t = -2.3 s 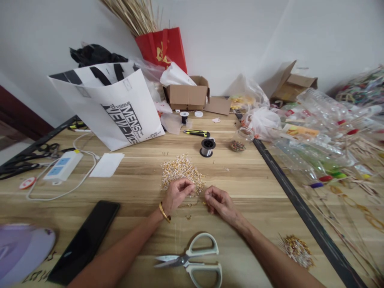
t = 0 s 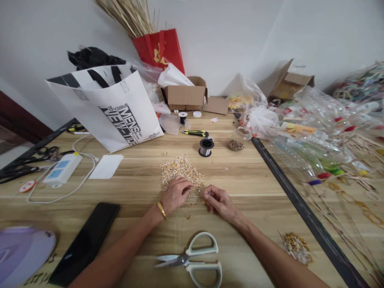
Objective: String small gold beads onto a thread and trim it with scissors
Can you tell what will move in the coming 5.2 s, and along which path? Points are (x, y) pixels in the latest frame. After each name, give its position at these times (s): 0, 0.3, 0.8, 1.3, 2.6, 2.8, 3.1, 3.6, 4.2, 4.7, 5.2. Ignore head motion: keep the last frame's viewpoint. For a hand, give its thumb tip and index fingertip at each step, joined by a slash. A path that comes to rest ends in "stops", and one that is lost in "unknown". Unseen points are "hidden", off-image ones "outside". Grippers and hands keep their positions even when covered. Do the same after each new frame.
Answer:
small gold bead: (188, 217) (188, 217) (188, 217) hidden (196, 205) (196, 204) (196, 199) (194, 196) (197, 199) (199, 201) (200, 202)
left hand: (191, 189)/(194, 189) (189, 191)/(191, 193) (189, 192)/(189, 195) (186, 217)/(186, 218) (189, 206)/(195, 207) (192, 205)/(195, 206) (193, 202)/(195, 201) (192, 198)/(193, 197) (196, 199)/(197, 201) (197, 203)/(201, 201) (199, 206)/(201, 203)

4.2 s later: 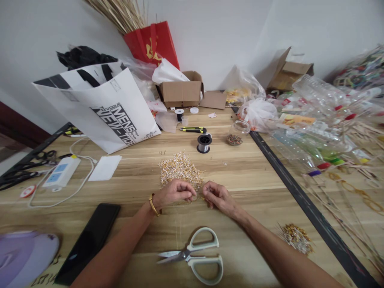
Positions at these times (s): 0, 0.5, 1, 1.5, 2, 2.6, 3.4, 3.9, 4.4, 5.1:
left hand: (195, 196)/(196, 198) (196, 200)/(199, 198) (198, 202)/(200, 200) (198, 201)/(198, 199) (198, 199)/(196, 199) (200, 194)/(197, 198) stops

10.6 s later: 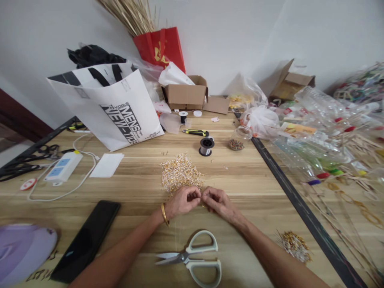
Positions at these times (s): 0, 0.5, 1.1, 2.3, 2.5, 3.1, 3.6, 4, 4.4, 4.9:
left hand: (200, 201)/(201, 202) (202, 199)/(200, 203) (201, 195)/(199, 201) (198, 185)/(196, 191) (199, 190)/(197, 193) (199, 196)/(200, 197) (203, 201)/(201, 203) (203, 195)/(200, 197) stops
right hand: (203, 197)/(205, 203) (203, 197)/(205, 203) (205, 194)/(205, 202) (200, 200)/(199, 200) (202, 198)/(201, 201) (203, 199)/(202, 201) (204, 199)/(203, 201) (207, 197)/(205, 188) (203, 199)/(202, 201) (203, 199)/(202, 201)

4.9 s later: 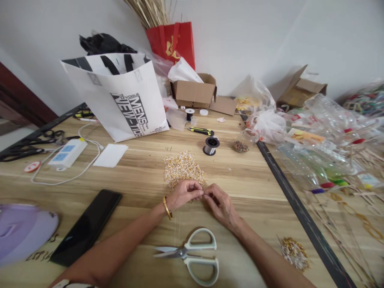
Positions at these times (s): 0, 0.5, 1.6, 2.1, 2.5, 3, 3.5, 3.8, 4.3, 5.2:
left hand: (206, 193)/(201, 195) (204, 195)/(200, 195) (203, 196)/(202, 195) (202, 194)/(202, 195) (203, 192)/(203, 196) (203, 192)/(203, 195) (204, 187)/(201, 190) (202, 183)/(198, 185) stops

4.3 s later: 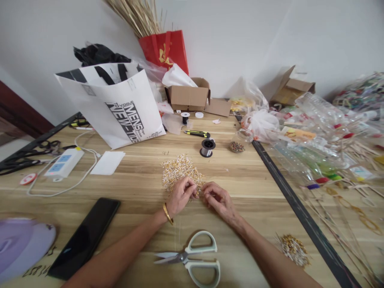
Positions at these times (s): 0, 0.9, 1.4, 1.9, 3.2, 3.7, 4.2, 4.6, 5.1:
left hand: (199, 185)/(195, 190) (200, 185)/(196, 188) (201, 187)/(197, 191) (202, 195)/(201, 197) (200, 198)/(200, 199) (201, 193)/(199, 196) (201, 193)/(199, 195) (201, 196)/(200, 198) (200, 196)/(200, 197)
right hand: (206, 195)/(205, 199) (205, 198)/(208, 202) (206, 197)/(208, 201) (206, 201)/(203, 202) (204, 200)/(199, 201) stops

